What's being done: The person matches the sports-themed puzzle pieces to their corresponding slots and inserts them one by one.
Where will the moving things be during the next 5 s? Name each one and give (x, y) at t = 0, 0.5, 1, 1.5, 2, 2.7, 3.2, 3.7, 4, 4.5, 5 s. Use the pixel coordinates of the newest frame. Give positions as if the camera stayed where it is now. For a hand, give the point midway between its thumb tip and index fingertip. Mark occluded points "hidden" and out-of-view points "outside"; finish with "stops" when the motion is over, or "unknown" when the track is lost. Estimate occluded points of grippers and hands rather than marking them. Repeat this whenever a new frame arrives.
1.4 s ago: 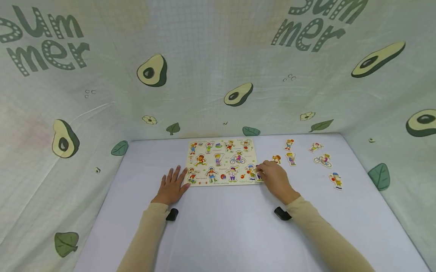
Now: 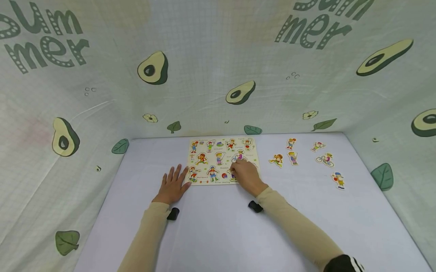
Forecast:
puzzle piece of blue-capped child with red ball: (338, 180) (338, 180) (338, 180) (338, 180) hidden hidden (340, 180) (336, 180) (317, 177) (286, 173) (271, 172)
right hand: (234, 174) (234, 174) (259, 169) (302, 167) (332, 175) (343, 180) (346, 182) (343, 181) (322, 178) (290, 174) (273, 172)

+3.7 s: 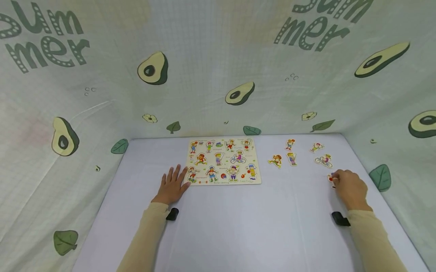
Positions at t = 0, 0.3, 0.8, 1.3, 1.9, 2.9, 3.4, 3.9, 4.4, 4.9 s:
puzzle piece of blue-capped child with red ball: (334, 181) (315, 178) (285, 174) (270, 172) (256, 172) (252, 172) stops
right hand: (341, 182) (321, 179) (289, 174) (272, 173) (260, 172) (252, 173) (252, 172) (256, 171) (278, 162) (281, 163)

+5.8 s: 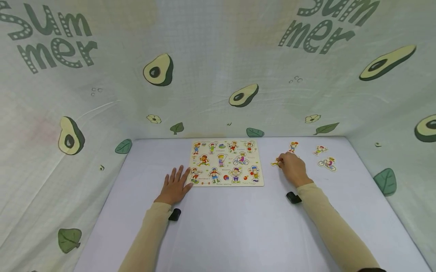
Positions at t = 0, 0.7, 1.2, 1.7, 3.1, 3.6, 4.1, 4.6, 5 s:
puzzle piece of running child: (279, 162) (271, 158) (253, 159) (237, 158) (204, 161) stops
right hand: (282, 165) (274, 161) (254, 160) (237, 161) (203, 161) (202, 161) (202, 161) (213, 158) (233, 156)

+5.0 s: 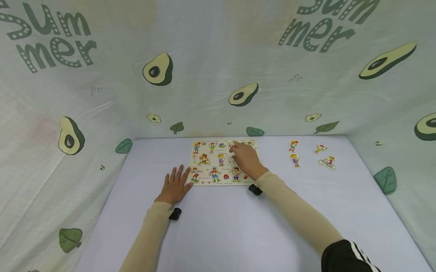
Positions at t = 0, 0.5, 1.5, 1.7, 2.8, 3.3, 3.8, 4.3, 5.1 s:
puzzle piece of blond child in purple: (295, 160) (295, 160) (295, 159) (295, 160) (281, 156) (260, 155) (239, 154) (225, 157) (221, 158)
right hand: (233, 156) (262, 157) (298, 160) (298, 161) (284, 156) (261, 155) (239, 154) (225, 155) (221, 159)

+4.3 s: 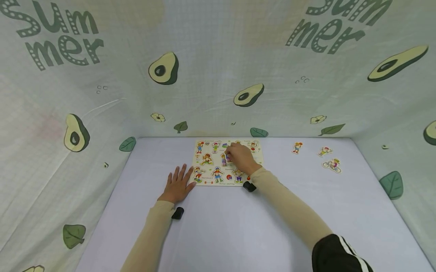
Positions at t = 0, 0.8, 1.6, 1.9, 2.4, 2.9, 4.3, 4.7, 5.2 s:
puzzle piece of child on bicycle: (332, 165) (332, 165) (332, 165) (332, 165) (332, 165) hidden (332, 164) (323, 161) (292, 156)
right hand: (228, 156) (224, 159) (228, 158) (242, 154) (283, 153) (318, 159) (338, 166) (328, 162) (295, 158)

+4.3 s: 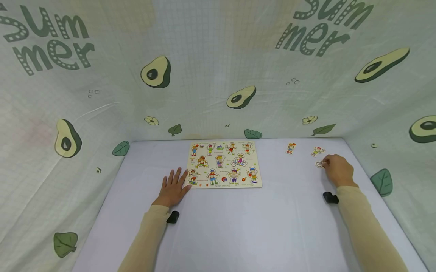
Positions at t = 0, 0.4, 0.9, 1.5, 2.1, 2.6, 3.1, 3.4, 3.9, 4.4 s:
puzzle piece of child on bicycle: (324, 163) (315, 160) (285, 157) (256, 158) (241, 160) stops
right hand: (330, 165) (320, 162) (288, 158) (257, 159) (241, 162) (238, 161) (238, 162) (238, 162) (238, 162) (244, 163)

